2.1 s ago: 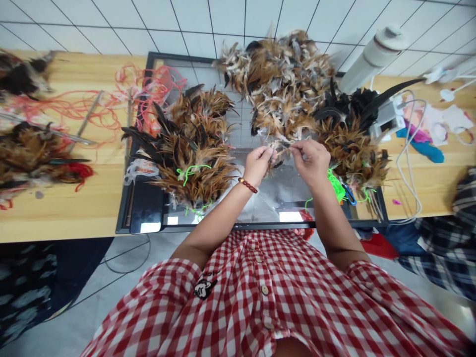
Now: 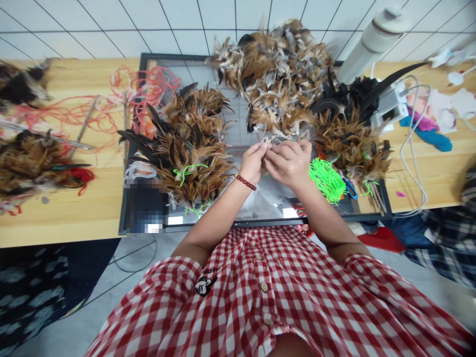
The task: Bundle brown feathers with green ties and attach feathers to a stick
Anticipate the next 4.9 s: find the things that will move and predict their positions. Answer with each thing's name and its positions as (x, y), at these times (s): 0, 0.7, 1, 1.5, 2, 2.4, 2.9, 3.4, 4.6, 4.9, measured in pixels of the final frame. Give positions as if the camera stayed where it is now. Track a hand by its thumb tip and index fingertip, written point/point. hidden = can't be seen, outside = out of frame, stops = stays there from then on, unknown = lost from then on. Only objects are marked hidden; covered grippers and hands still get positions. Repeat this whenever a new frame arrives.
small bunch of brown feathers: (266, 157) (275, 156) (276, 156) (275, 157) (275, 158) (274, 157) (274, 155) (272, 156) (274, 155) (277, 153)
left hand: (272, 140)/(271, 147) (283, 145)/(278, 158) (286, 145)/(277, 161) (284, 146)/(277, 161) (285, 145)/(277, 160) (282, 141)/(274, 157) (279, 144)/(277, 154) (275, 141)/(274, 146) (279, 145)/(278, 147) (282, 146)/(278, 157)
right hand: (266, 158)/(264, 154) (280, 144)/(279, 147) (280, 146)/(276, 145) (279, 149)/(279, 147) (280, 154)/(270, 144) (281, 155)/(270, 141) (279, 151)/(280, 154) (278, 155)/(278, 158) (274, 154)/(275, 154) (280, 149)/(280, 154)

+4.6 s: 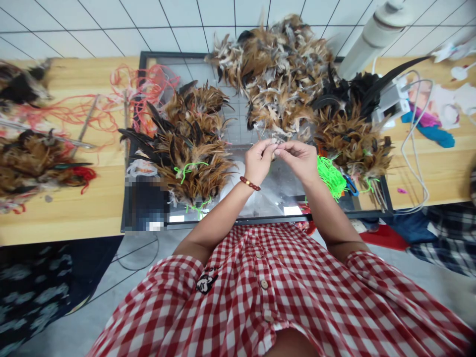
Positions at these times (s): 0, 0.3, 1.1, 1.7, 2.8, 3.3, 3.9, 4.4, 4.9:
small bunch of brown feathers: (274, 152) (276, 150) (272, 154) (280, 157) (243, 139) (243, 140) (256, 146) (264, 155) (262, 150)
left hand: (279, 142)/(277, 144) (281, 143)/(278, 154) (281, 140)/(277, 148) (290, 153)/(284, 161) (234, 117)/(242, 126) (224, 120)/(233, 125) (248, 123)/(252, 132) (268, 135)/(268, 140) (263, 133)/(262, 139)
right hand: (274, 151)/(274, 151) (279, 146)/(280, 151) (281, 149)/(273, 132) (284, 154)/(281, 140) (277, 146)/(277, 152) (261, 145)/(260, 146) (286, 132)/(284, 134) (268, 142)/(265, 146) (268, 143)/(262, 138)

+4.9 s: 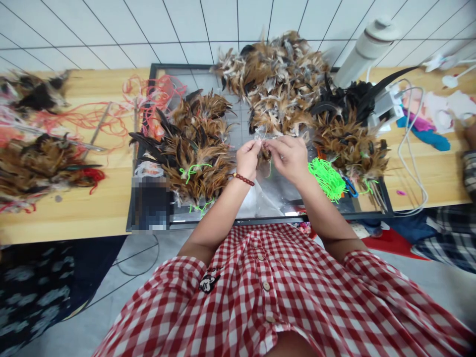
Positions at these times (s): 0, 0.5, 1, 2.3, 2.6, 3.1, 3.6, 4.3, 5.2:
left hand: (265, 136)/(264, 142) (277, 143)/(272, 154) (253, 127)/(257, 136) (268, 137)/(267, 147) (275, 142)/(273, 155) (278, 143)/(275, 154) (260, 132)/(261, 143) (250, 129)/(252, 140) (250, 131)/(253, 139)
right hand: (269, 146)/(263, 141) (270, 142)/(272, 147) (277, 156)/(274, 159) (276, 147)/(280, 154) (269, 145)/(277, 152) (269, 141)/(272, 144) (354, 198)/(367, 216) (331, 246)/(335, 242) (302, 142)/(298, 142)

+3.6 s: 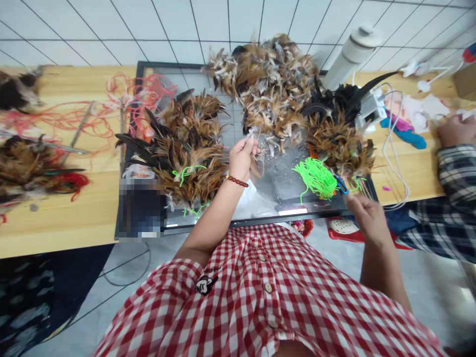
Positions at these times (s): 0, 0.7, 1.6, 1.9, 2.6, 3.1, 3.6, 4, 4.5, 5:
left hand: (255, 132)/(256, 143) (244, 130)/(247, 140) (244, 131)/(247, 140) (243, 132)/(247, 140) (248, 134)/(252, 142) (257, 137)/(256, 143) (245, 131)/(248, 141) (246, 132)/(248, 143) (255, 135)/(256, 146) (257, 136)/(259, 143)
right hand: (346, 195)/(357, 212) (325, 242)/(328, 238) (295, 142)/(291, 142) (281, 152)/(273, 145) (270, 157)/(271, 161) (259, 148)/(262, 154) (276, 152)/(273, 153) (274, 149)/(271, 153) (259, 146)/(263, 148) (254, 145)/(264, 144)

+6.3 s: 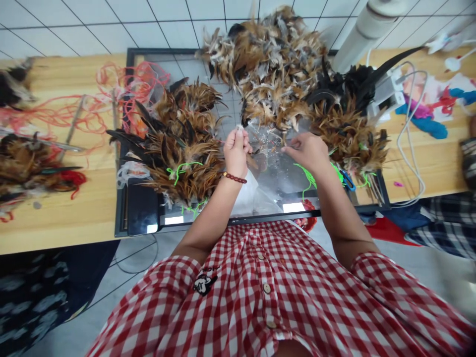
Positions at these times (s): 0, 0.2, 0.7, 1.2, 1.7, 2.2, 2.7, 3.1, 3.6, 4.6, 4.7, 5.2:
small bunch of brown feathers: (248, 150) (252, 153) (267, 150) (252, 148) (258, 150) (260, 150) (264, 150) (266, 150) (268, 153) (263, 158) (261, 158) (263, 146)
left hand: (241, 123)/(246, 135) (248, 125)/(250, 138) (269, 145)/(269, 155) (250, 127)/(253, 142) (258, 132)/(259, 142) (261, 134)/(260, 148) (266, 135)/(263, 153) (267, 138)/(266, 153) (273, 138)/(269, 154) (264, 135)/(264, 149) (260, 133)/(261, 146) (265, 133)/(267, 144)
right hand: (286, 149)/(289, 148) (296, 142)/(289, 145) (271, 144)/(271, 148) (276, 142)/(276, 143) (262, 147)/(265, 152) (260, 144)/(262, 143) (266, 141)/(268, 148) (269, 141)/(271, 144) (267, 144)/(271, 148) (298, 133)/(300, 131) (299, 131)/(300, 131) (290, 144)/(284, 145)

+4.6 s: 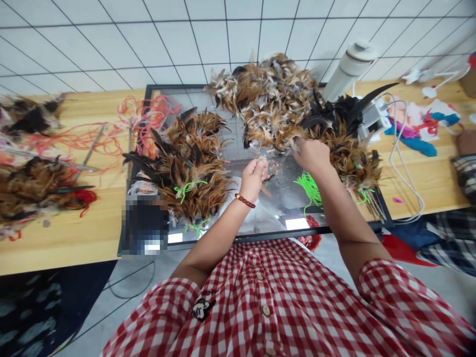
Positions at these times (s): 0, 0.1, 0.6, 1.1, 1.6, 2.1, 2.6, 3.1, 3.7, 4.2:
small bunch of brown feathers: (265, 176) (263, 175) (265, 165) (268, 167) (267, 173) (264, 174) (266, 174) (272, 173) (266, 172) (262, 172)
left hand: (266, 155)/(266, 167) (261, 153)/(263, 165) (266, 154)/(268, 163) (271, 159)/(267, 172) (271, 154)/(270, 168) (264, 152)/(264, 164) (270, 154)/(273, 160) (283, 161)/(277, 174) (272, 154)/(267, 168) (265, 148)/(264, 164)
right hand: (298, 152)/(299, 149) (298, 150)/(299, 149) (290, 163)/(285, 163) (273, 161)/(274, 163) (275, 159)/(269, 149) (268, 168)/(271, 170) (264, 170)/(269, 174) (273, 170)/(271, 165) (295, 150)/(296, 151) (314, 200)/(310, 203)

